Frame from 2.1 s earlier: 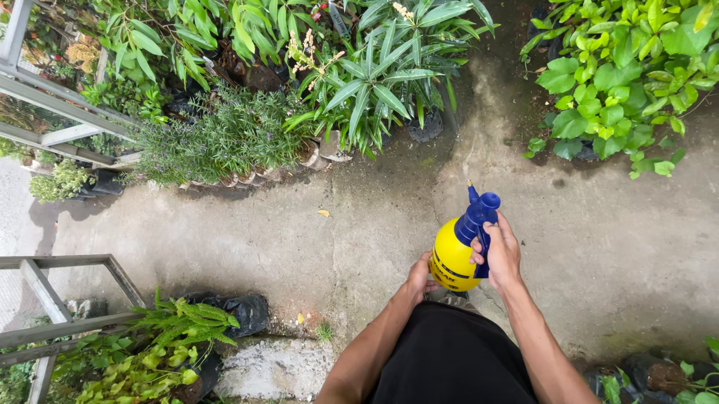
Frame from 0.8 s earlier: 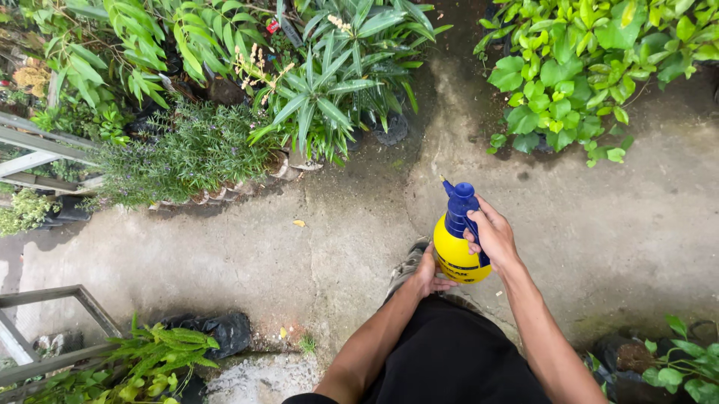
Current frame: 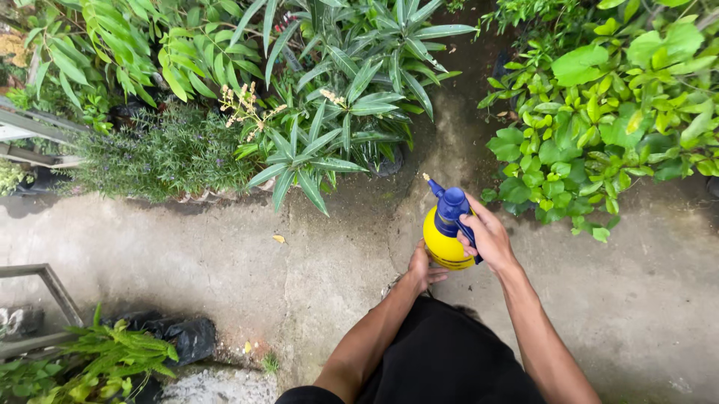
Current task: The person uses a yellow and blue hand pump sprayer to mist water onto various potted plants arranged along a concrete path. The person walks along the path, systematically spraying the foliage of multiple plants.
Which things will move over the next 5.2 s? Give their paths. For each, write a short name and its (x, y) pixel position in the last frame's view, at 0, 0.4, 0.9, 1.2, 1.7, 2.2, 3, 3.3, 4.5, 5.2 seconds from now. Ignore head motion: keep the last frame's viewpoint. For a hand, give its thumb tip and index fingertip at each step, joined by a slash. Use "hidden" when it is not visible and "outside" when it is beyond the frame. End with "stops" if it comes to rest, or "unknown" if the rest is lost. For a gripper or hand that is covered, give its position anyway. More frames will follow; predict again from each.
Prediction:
yellow and blue pump sprayer: (449, 230) (473, 207) (529, 181) (557, 172) (555, 151) (542, 137) (529, 126) (524, 123) (526, 126) (521, 148)
left hand: (423, 239)/(439, 249) (443, 224)/(457, 237) (491, 207)/(511, 221) (518, 200)/(541, 218) (508, 188)/(523, 194) (498, 176)/(509, 184) (489, 166)/(501, 169) (485, 162)/(499, 164) (483, 159)/(497, 161) (478, 182)/(499, 180)
right hand: (465, 219)/(460, 192) (490, 181)/(483, 160) (547, 135)/(530, 126) (572, 122)/(553, 123) (587, 96)/(571, 98) (583, 82)/(564, 74) (570, 76)/(549, 63) (562, 74)/(543, 63) (572, 78)/(558, 65) (555, 94)/(544, 97)

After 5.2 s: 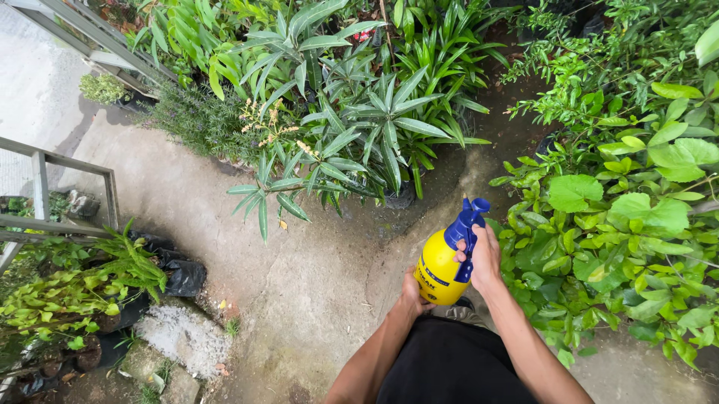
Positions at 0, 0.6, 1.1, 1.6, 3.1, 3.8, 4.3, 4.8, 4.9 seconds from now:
yellow and blue pump sprayer: (449, 256) (452, 268) (445, 279) (437, 281) (461, 246) (470, 250) stops
left hand: (413, 266)/(437, 271) (411, 275)/(434, 282) (412, 291)/(436, 301) (414, 293)/(439, 305) (419, 260)/(431, 261) (429, 255)/(441, 262) (436, 259)/(445, 262) (439, 259)/(450, 266) (438, 259)/(449, 266)
right hand: (475, 227)/(468, 225) (482, 243)/(475, 238) (460, 247)/(455, 242) (444, 247)/(436, 242) (486, 234)/(486, 210) (492, 230)/(487, 211) (482, 234)/(480, 212) (474, 235)/(473, 210) (476, 230)/(472, 211)

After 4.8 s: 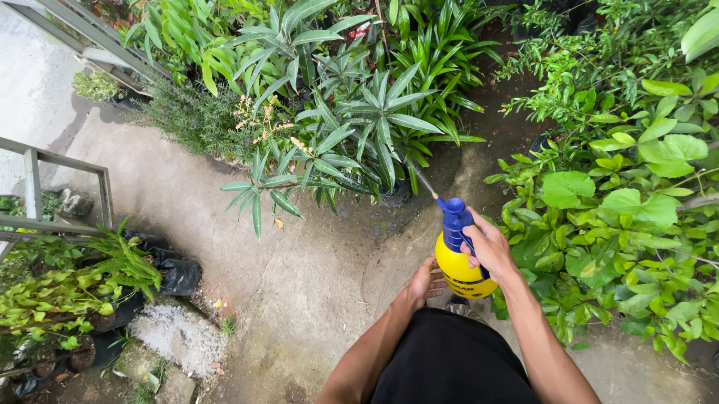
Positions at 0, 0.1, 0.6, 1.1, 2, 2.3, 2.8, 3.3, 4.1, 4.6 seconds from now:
yellow and blue pump sprayer: (462, 251) (463, 250) (468, 255) (463, 255) (416, 283) (393, 307) (370, 342) (397, 377) outside outside
left hand: (433, 255)/(444, 262) (432, 255)/(443, 262) (436, 258)/(446, 269) (429, 260)/(445, 272) (392, 295)/(414, 297) (376, 308)/(403, 314) (344, 329)/(374, 339) (366, 349)/(392, 363) outside outside
right hand: (467, 230)/(465, 206) (468, 225)/(464, 206) (481, 230)/(474, 213) (480, 238)/(474, 220) (415, 274)/(409, 247) (385, 303)/(382, 276) (368, 347)/(376, 321) (411, 394)/(420, 373) outside outside

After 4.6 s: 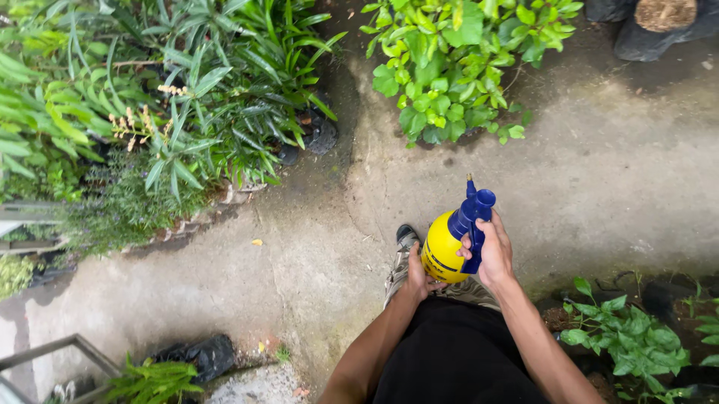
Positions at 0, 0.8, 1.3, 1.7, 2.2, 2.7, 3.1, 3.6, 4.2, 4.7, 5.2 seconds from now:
yellow and blue pump sprayer: (456, 240) (509, 227) (516, 266) (530, 305) (541, 304) (541, 259) (546, 228) (552, 236) (531, 239) (531, 245) (537, 257)
left hand: (415, 244)/(441, 250) (478, 209)/(476, 228) (492, 226)/(481, 240) (512, 259)/(493, 267) (529, 266)/(505, 277) (540, 231)/(514, 239) (538, 200)/(515, 226) (543, 208)/(525, 237) (527, 214)/(497, 233) (527, 213)/(502, 229) (536, 223)/(512, 239)
right hand: (480, 223)/(477, 205) (549, 218)/(560, 202) (576, 294)/(582, 287) (591, 343)/(606, 340) (596, 339)/(618, 349) (584, 278)/(610, 301) (592, 244)/(615, 262) (595, 254)/(621, 276) (578, 258)/(599, 274) (574, 269)/(599, 287) (574, 284)/(598, 300)

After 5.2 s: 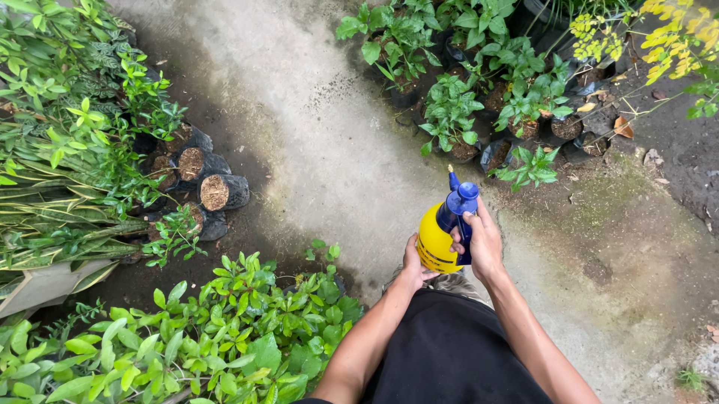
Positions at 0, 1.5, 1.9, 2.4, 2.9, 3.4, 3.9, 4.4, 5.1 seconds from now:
yellow and blue pump sprayer: (448, 231) (438, 232) (436, 238) (447, 237) (465, 236) (470, 240) (467, 247) (463, 255) (460, 258)
left hand: (414, 234)/(434, 240) (408, 236)/(433, 240) (408, 241)/(435, 250) (415, 239)/(435, 250) (424, 234)/(438, 247) (430, 236)/(445, 250) (434, 243)/(448, 255) (432, 249)/(446, 261) (427, 254)/(444, 271)
right hand: (468, 216)/(468, 190) (452, 222)/(453, 191) (447, 226)/(447, 194) (461, 223)/(463, 196) (490, 223)/(494, 197) (499, 225)/(500, 203) (492, 231)/(495, 206) (481, 225)/(487, 208) (471, 227)/(469, 213)

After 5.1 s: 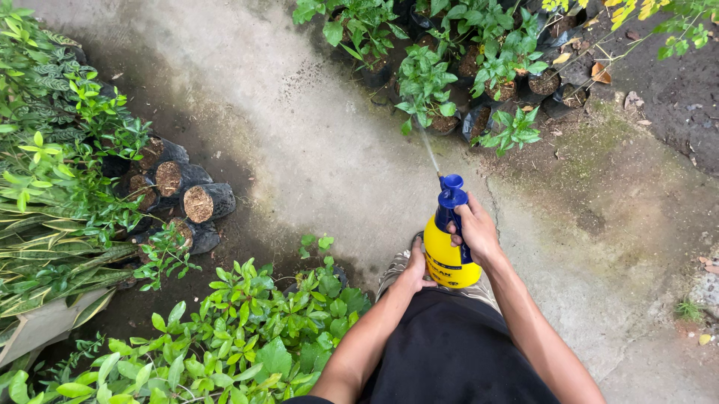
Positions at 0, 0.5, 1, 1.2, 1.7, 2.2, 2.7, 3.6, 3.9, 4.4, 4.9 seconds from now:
yellow and blue pump sprayer: (452, 238) (463, 239) (466, 236) (466, 237) (469, 240) (481, 247) (485, 242) (486, 229) (482, 228) (476, 226) (465, 231)
left hand: (418, 237)/(439, 250) (429, 238)/(441, 259) (430, 235)/(442, 249) (430, 236)/(441, 252) (438, 242)/(453, 262) (448, 244)/(459, 272) (446, 241)/(454, 255) (443, 231)/(457, 241) (441, 228)/(457, 241) (438, 227)/(452, 239) (435, 231)/(448, 243)
right hand: (457, 207)/(453, 192) (470, 205)/(468, 190) (481, 210)/(476, 190) (478, 209)/(470, 195) (472, 203)/(465, 203) (494, 204)/(485, 204) (521, 210)/(514, 206) (523, 209)/(517, 196) (517, 209)/(512, 191) (508, 206)/(502, 189) (486, 209)/(482, 187)

